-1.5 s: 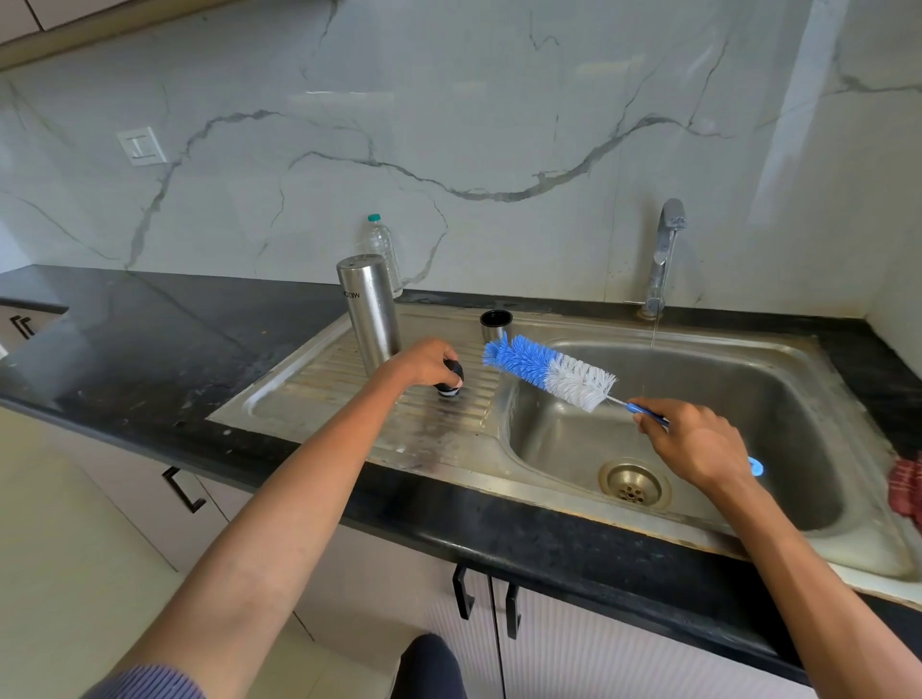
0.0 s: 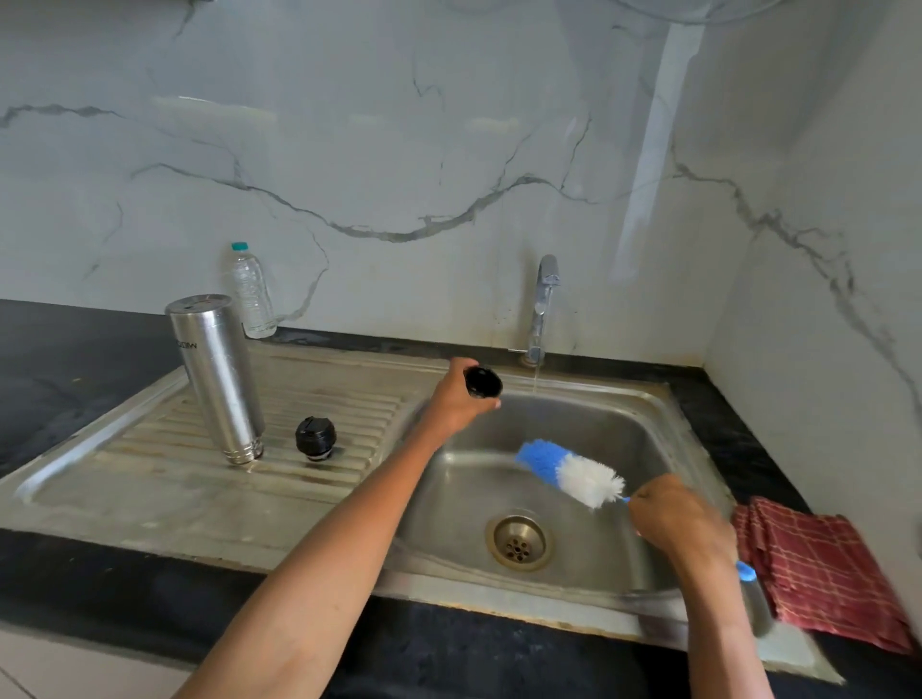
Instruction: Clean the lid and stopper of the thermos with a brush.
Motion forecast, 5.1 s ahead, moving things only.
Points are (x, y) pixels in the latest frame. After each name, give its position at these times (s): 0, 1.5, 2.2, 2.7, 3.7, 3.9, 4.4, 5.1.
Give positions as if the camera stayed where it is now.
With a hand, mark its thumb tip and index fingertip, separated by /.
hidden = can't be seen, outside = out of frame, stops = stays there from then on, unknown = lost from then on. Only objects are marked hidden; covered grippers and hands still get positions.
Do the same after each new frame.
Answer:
blue and white bottle brush: (594, 483) (602, 426) (592, 419) (590, 429) (587, 423) (593, 429) (597, 433) (586, 437)
steel cup lid with black lining: (481, 383) (520, 418) (515, 417) (515, 415) (511, 412) (512, 410) (508, 407) (514, 393)
left hand: (498, 408)/(471, 372) (532, 449)/(532, 404) (529, 447)/(526, 405) (527, 443)/(525, 401) (524, 440)/(521, 399) (524, 439)/(520, 399) (520, 433)/(509, 396) (534, 410)/(530, 398)
right hand: (638, 506)/(643, 504) (677, 440)/(679, 436) (662, 431)/(665, 425) (651, 440)/(655, 426) (644, 428)/(654, 435) (644, 434)/(650, 458) (655, 442)/(651, 466) (615, 488)/(615, 481)

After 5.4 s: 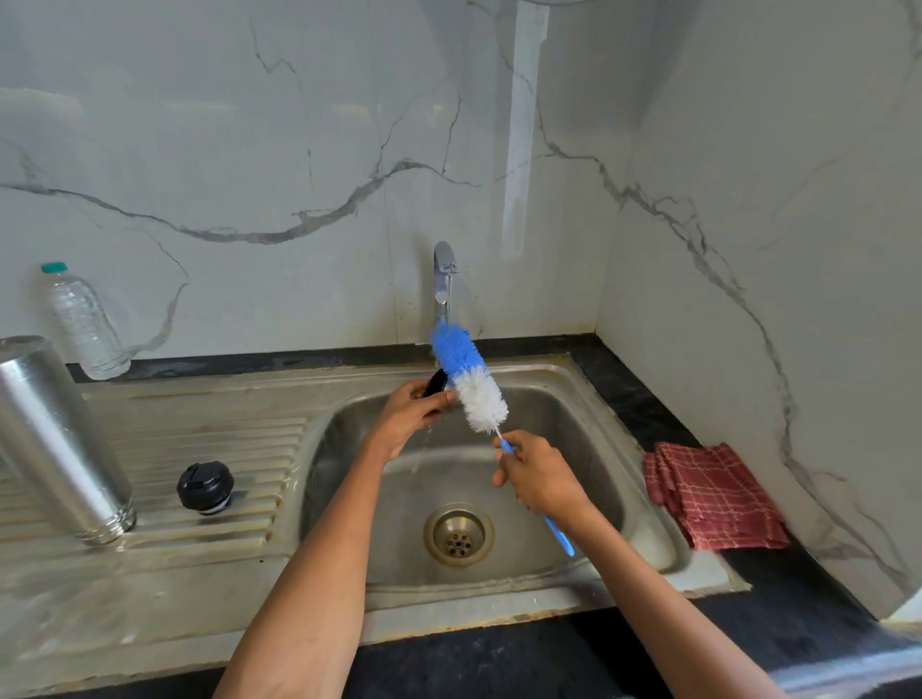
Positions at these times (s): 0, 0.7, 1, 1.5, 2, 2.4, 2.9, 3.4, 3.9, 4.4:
blue and white bottle brush: (483, 402) (483, 416) (490, 415) (485, 421) (484, 429) (484, 423) (477, 418) (481, 421) (489, 423) (492, 409)
steel cup lid with black lining: (435, 385) (432, 386) (436, 386) (432, 394) (432, 407) (434, 399) (442, 373) (434, 389) (439, 403) (450, 410)
left hand: (455, 400)/(444, 390) (455, 399)/(436, 381) (461, 402)/(440, 374) (452, 388)/(443, 393) (443, 382)/(440, 410) (431, 377)/(442, 405) (435, 369)/(441, 379) (425, 371)/(437, 386) (442, 382)/(443, 390) (456, 385)/(450, 385)
right hand: (504, 452)/(496, 448) (509, 469)/(504, 481) (513, 464)/(506, 474) (513, 472)/(507, 467) (521, 484)/(507, 456) (518, 482)/(506, 460) (487, 458)/(476, 464) (495, 463)/(484, 467) (514, 472)/(514, 488) (518, 461)/(515, 452)

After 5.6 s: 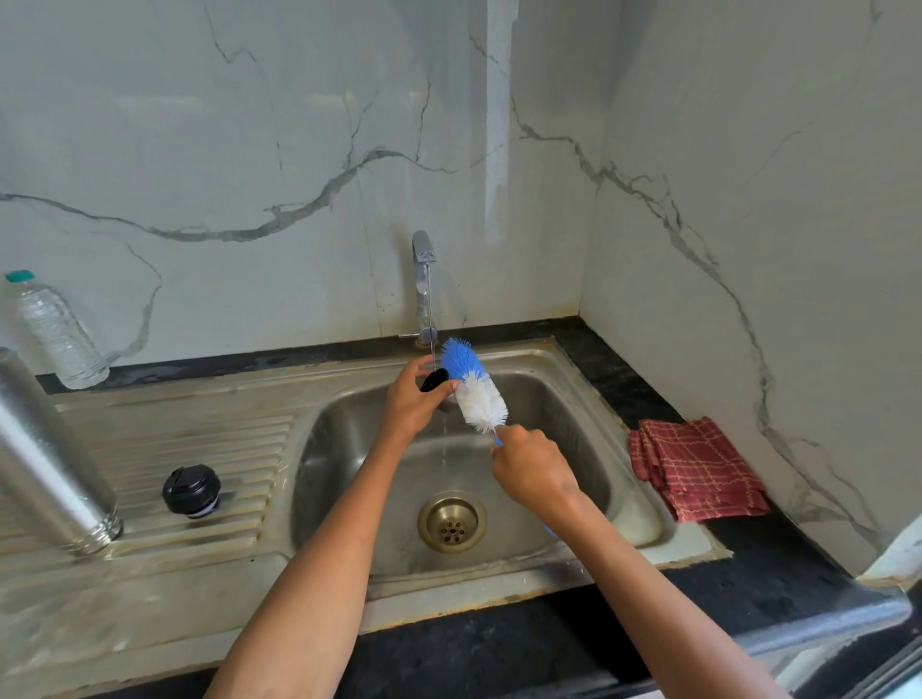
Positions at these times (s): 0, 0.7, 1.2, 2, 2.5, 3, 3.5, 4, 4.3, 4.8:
blue and white bottle brush: (483, 404) (461, 428) (462, 443) (472, 433) (478, 431) (477, 417) (484, 416) (505, 391) (514, 376) (511, 386)
steel cup lid with black lining: (435, 382) (434, 390) (430, 398) (421, 396) (429, 399) (426, 384) (433, 380) (420, 383) (423, 388) (429, 395)
left hand: (457, 382)/(433, 359) (431, 369)/(417, 377) (435, 376)/(419, 381) (426, 372)/(416, 389) (430, 382)/(436, 403) (425, 367)/(428, 377) (445, 384)/(424, 378) (435, 405)/(421, 378) (442, 416)/(426, 376) (444, 424)/(434, 380)
right hand: (503, 447)/(503, 448) (473, 457)/(462, 465) (477, 466)/(467, 474) (491, 459)/(480, 465) (495, 458)/(484, 462) (497, 446)/(483, 449) (504, 451)/(490, 455) (552, 413)/(555, 404) (597, 372)/(577, 365) (559, 371)/(568, 389)

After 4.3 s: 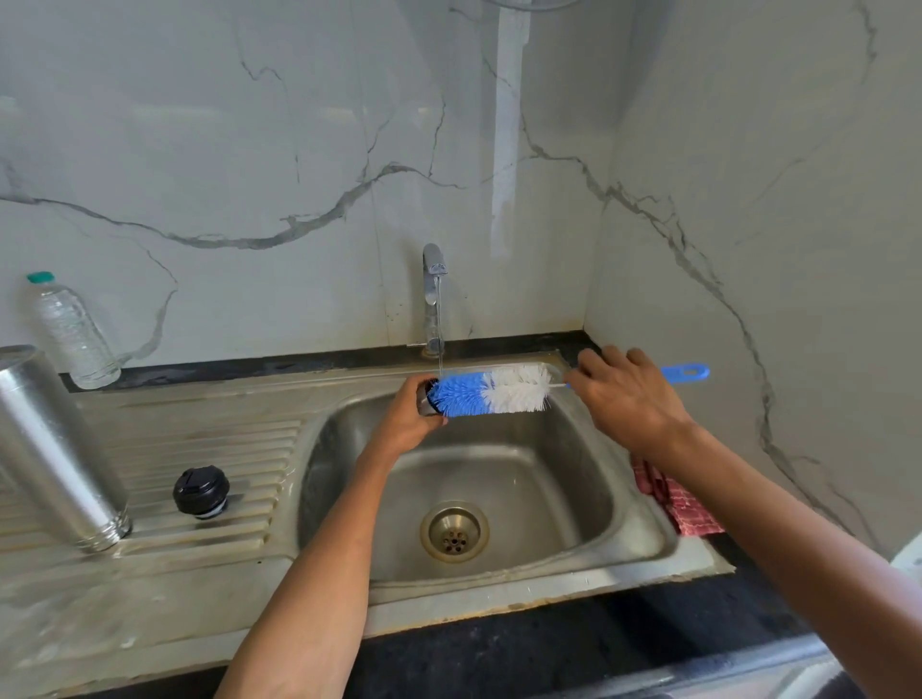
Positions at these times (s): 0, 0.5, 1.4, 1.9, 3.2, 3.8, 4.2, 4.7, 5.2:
blue and white bottle brush: (520, 388) (517, 397) (471, 439) (490, 441) (524, 427) (530, 422) (547, 418) (425, 450) (340, 409)
steel cup lid with black lining: (429, 398) (435, 405) (434, 387) (424, 392) (406, 404) (413, 399) (392, 396) (243, 416) (233, 432)
left hand: (447, 426)/(432, 386) (449, 434)/(440, 390) (448, 391)/(418, 371) (445, 406)/(413, 372) (399, 431)/(403, 381) (433, 404)/(415, 375) (411, 395)/(377, 367) (266, 414)/(219, 388) (245, 443)/(225, 418)
right hand: (602, 386)/(583, 379) (565, 384)/(574, 402) (499, 474)/(484, 476) (519, 472)/(501, 474) (550, 476)/(527, 472) (556, 473)/(534, 462) (565, 470)/(548, 458) (478, 527)/(449, 500) (388, 447)/(360, 436)

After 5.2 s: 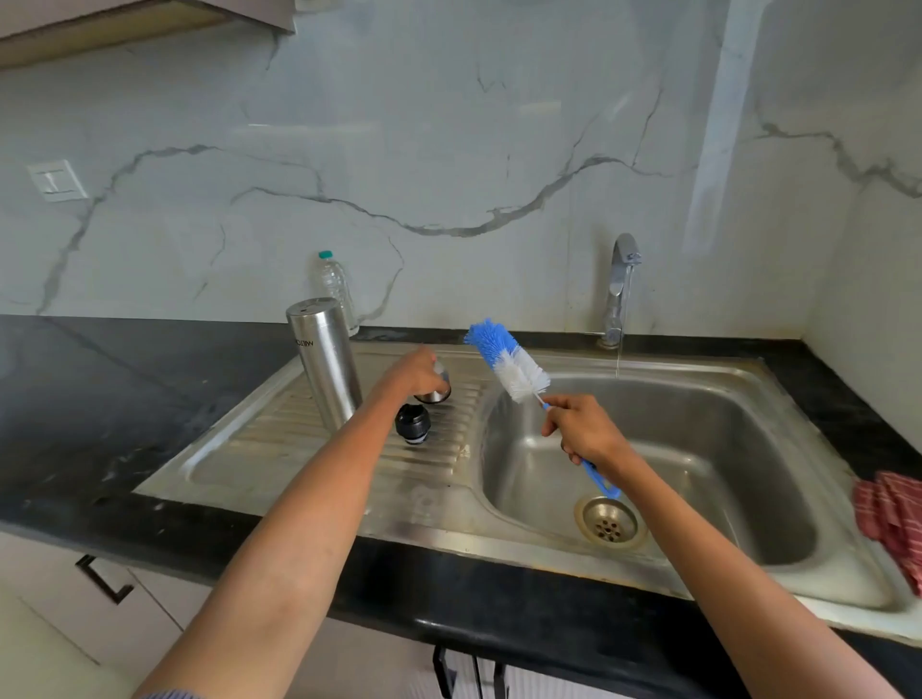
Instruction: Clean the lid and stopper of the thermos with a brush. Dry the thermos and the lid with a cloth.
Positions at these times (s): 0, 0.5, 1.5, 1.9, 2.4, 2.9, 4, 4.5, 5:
blue and white bottle brush: (523, 378) (516, 359) (466, 323) stops
left hand: (442, 394)/(429, 372) (438, 403)/(427, 382) (453, 347)/(441, 338) (461, 344)/(453, 337) (524, 350)/(535, 357) (585, 334)/(590, 338) (591, 317)/(600, 322) (557, 365)/(543, 396) (682, 465)/(683, 470)
right hand: (561, 419)/(536, 404) (549, 398)/(532, 390) (513, 334)/(503, 325) (511, 331)/(506, 314) (536, 408)/(543, 416) (675, 415)/(674, 392) (668, 407)/(671, 418) (639, 412)/(635, 411) (773, 467)/(759, 459)

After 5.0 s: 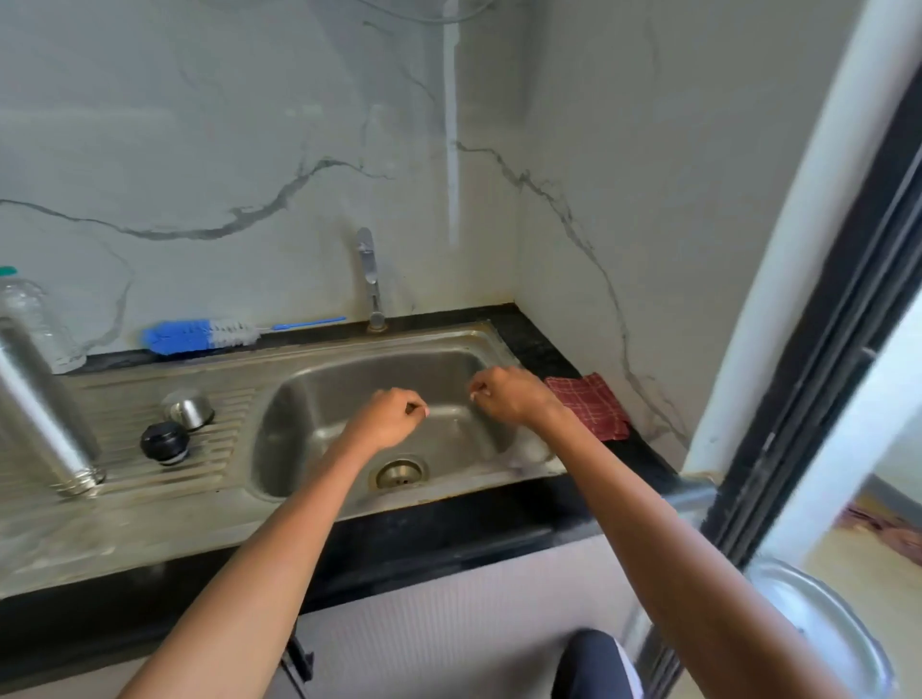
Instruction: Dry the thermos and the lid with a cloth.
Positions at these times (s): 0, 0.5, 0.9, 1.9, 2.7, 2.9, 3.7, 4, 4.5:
stainless steel thermos: (40, 404) (40, 404) (40, 404) (40, 404) (25, 404) (12, 389) (343, 352) (352, 354) (365, 359)
red checked cloth: (588, 406) (558, 415) (529, 357) (216, 417) (183, 449) (198, 440) (372, 308) (400, 298) (407, 303)
left hand: (428, 408)/(432, 412) (488, 396)/(491, 402) (461, 368)/(470, 365) (67, 387)/(73, 375) (82, 435)/(28, 417) (70, 418)/(5, 401) (360, 365)/(346, 361) (381, 368)/(356, 345) (372, 390)/(339, 324)
right hand: (482, 390)/(477, 388) (551, 404)/(563, 400) (539, 345)/(535, 352) (218, 399)/(218, 392) (178, 429)/(181, 423) (195, 419)/(198, 411) (376, 337)/(363, 294) (378, 331)/(386, 279) (371, 304)/(393, 311)

